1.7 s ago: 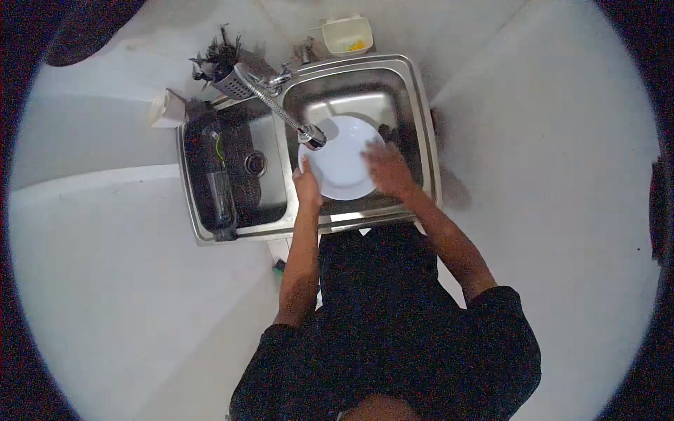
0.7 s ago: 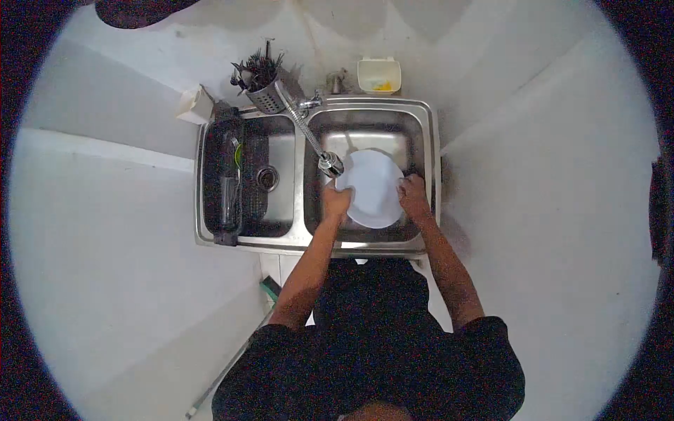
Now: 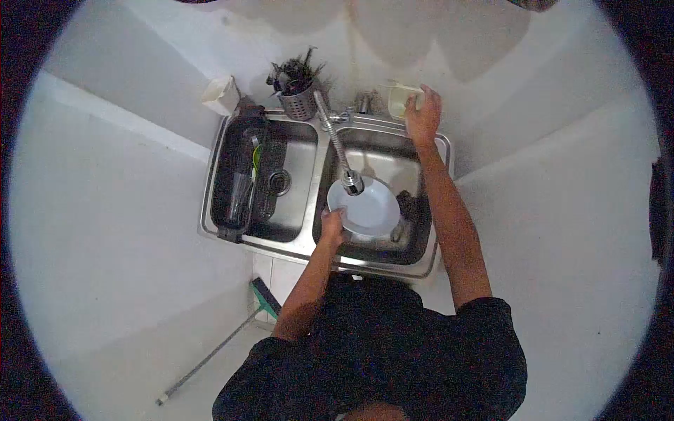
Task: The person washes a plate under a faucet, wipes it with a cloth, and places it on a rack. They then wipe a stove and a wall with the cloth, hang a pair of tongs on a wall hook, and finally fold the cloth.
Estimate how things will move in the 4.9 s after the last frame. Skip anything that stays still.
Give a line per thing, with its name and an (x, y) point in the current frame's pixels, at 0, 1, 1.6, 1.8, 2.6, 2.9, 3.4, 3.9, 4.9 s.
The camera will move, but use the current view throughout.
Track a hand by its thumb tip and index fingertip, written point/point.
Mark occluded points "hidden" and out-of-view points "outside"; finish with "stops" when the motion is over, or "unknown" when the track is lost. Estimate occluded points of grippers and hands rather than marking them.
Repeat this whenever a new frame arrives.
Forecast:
white plate: (364, 206) (356, 216) (351, 220) (352, 221) (381, 199) (395, 186) (371, 186) (358, 214) (386, 196)
left hand: (342, 209)/(342, 202) (347, 224)/(347, 218) (343, 227)/(343, 223) (343, 228)/(344, 224) (358, 207)/(367, 206) (370, 197)/(379, 196) (345, 196)/(346, 190) (337, 217)/(339, 215) (355, 198)/(360, 193)
right hand: (410, 98)/(420, 87) (355, 208)/(352, 208) (340, 205)/(339, 200) (348, 212)/(346, 206) (400, 201)/(407, 188) (412, 200)/(420, 190) (390, 201)/(393, 192) (385, 216)/(380, 213) (406, 210)/(410, 199)

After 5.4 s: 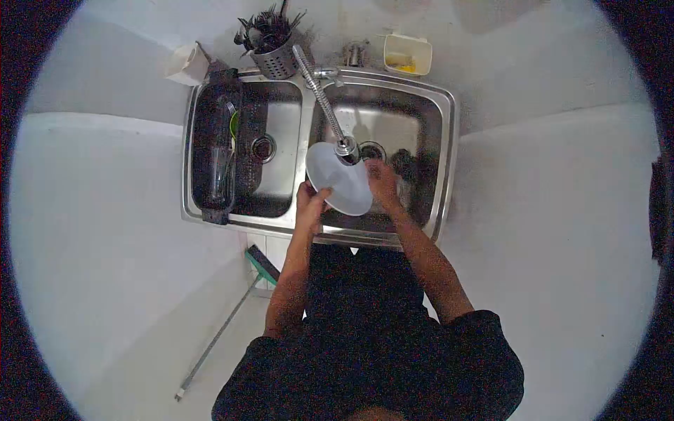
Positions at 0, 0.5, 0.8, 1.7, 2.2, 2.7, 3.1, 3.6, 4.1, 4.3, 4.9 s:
white plate: (339, 179) (335, 191) (336, 197) (355, 195) (374, 163) (358, 157) (349, 183) (385, 168) (370, 177) (358, 186) (364, 191)
left hand: (329, 189)/(321, 181) (324, 201)/(320, 194) (325, 209)/(320, 201) (333, 211)/(335, 203) (348, 178)/(355, 175) (338, 178)/(335, 170) (331, 193)/(326, 186) (357, 163)/(370, 166) (341, 162)/(350, 161) (342, 176)/(351, 174) (328, 179)/(335, 178)
right hand: (369, 172)/(370, 161) (365, 138)/(352, 137) (349, 132)/(342, 137) (379, 171)/(383, 163) (402, 168)/(407, 150) (385, 165)/(386, 151) (376, 185)/(371, 179) (408, 185)/(412, 158) (376, 200)/(367, 181) (360, 189)/(357, 176) (353, 156)/(356, 148)

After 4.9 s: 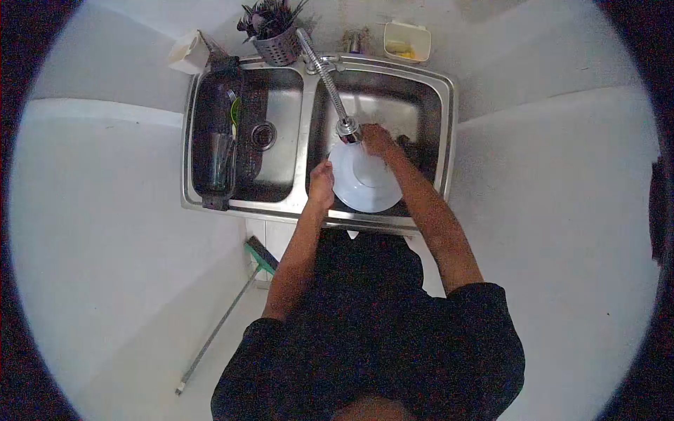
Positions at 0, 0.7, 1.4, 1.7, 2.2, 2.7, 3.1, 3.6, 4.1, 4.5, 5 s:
white plate: (365, 175) (368, 162) (338, 165) (328, 173) (367, 160) (375, 163) (356, 156) (347, 156) (343, 157) (345, 165) (364, 161)
left hand: (329, 163)/(336, 162) (328, 149)/(334, 147) (303, 166)/(311, 168) (291, 173)/(296, 178) (324, 161)/(329, 168) (341, 157)/(342, 158) (327, 156)/(331, 157) (329, 152)/(338, 155) (332, 157)/(328, 151) (322, 164)/(325, 160) (328, 158)/(341, 156)
right hand: (353, 140)/(357, 133) (380, 132)/(385, 130) (369, 151)/(361, 152) (361, 160)/(352, 160) (402, 153)/(396, 151) (405, 167)/(401, 161) (379, 151)/(380, 154) (354, 159)/(360, 159) (348, 147)/(344, 145) (335, 142)/(332, 125) (383, 147)/(382, 128)

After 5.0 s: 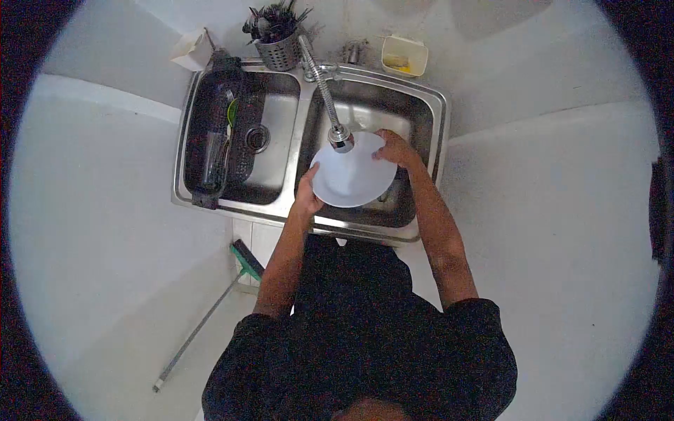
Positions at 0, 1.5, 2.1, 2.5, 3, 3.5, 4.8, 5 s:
white plate: (354, 169) (318, 170) (321, 165) (336, 172) (370, 156) (398, 156) (420, 182) (421, 188)
left hand: (319, 164)/(331, 163) (305, 185)/(296, 176) (309, 184)/(300, 174) (322, 187)/(311, 174) (323, 163)/(318, 157) (401, 184)/(394, 171) (394, 194)/(364, 157) (391, 186)/(374, 164)
right hand: (373, 157)/(373, 139) (343, 110)/(342, 122) (365, 23)/(367, 18) (341, 64)/(338, 56) (397, 150)/(401, 135) (399, 180)/(417, 172) (431, 216)/(452, 207) (435, 211)/(451, 203)

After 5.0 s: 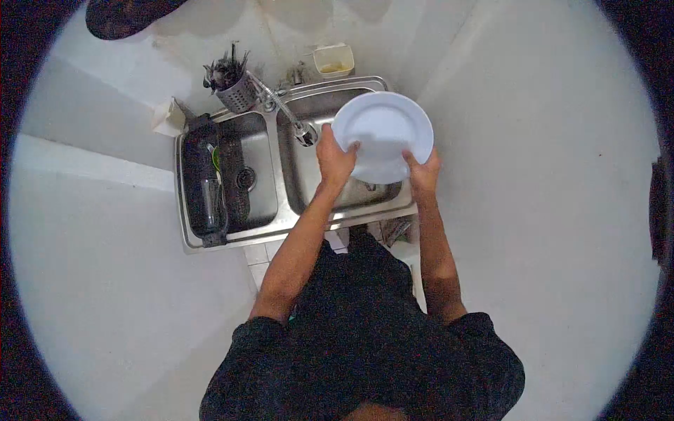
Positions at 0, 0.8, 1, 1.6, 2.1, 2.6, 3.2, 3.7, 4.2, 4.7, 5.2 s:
white plate: (382, 137) (411, 107) (438, 95) (412, 93) (391, 145) (308, 221) (256, 221) (404, 304) outside outside outside
left hand: (358, 143)/(337, 131) (307, 208)/(302, 203) (311, 264)/(305, 260) (305, 252)/(300, 250) (386, 152)/(375, 137) (299, 258)/(286, 237) (239, 248)/(240, 230) (364, 303)/(381, 271) outside/(436, 409) outside outside
right hand: (405, 153)/(415, 141) (439, 128)/(440, 116) (463, 122)/(462, 107) (439, 124)/(446, 104) (420, 161)/(419, 143) (417, 126)/(406, 115) (372, 150)/(367, 148) (446, 315)/(436, 303) outside outside outside

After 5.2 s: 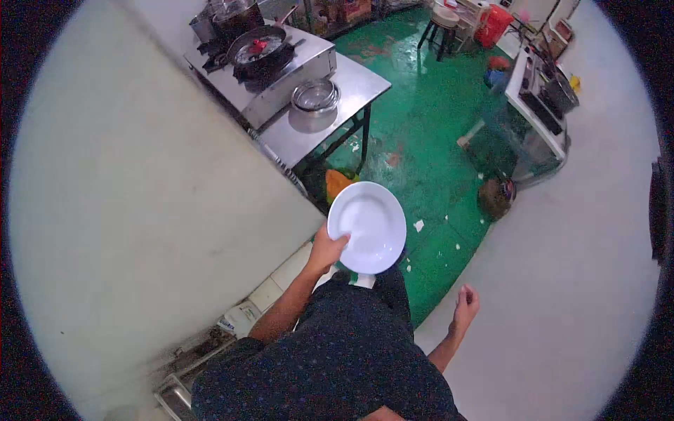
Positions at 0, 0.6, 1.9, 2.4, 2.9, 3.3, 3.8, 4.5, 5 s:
white plate: (366, 227) (427, 114) outside outside outside outside outside outside outside
left hand: (348, 236)/(344, 221) (415, 120)/(406, 113) outside/(390, 2) outside outside outside outside outside outside
right hand: (461, 289)/(464, 287) (499, 76)/(493, 75) outside (440, 23)/(442, 25) (434, 17)/(435, 20) outside outside outside outside

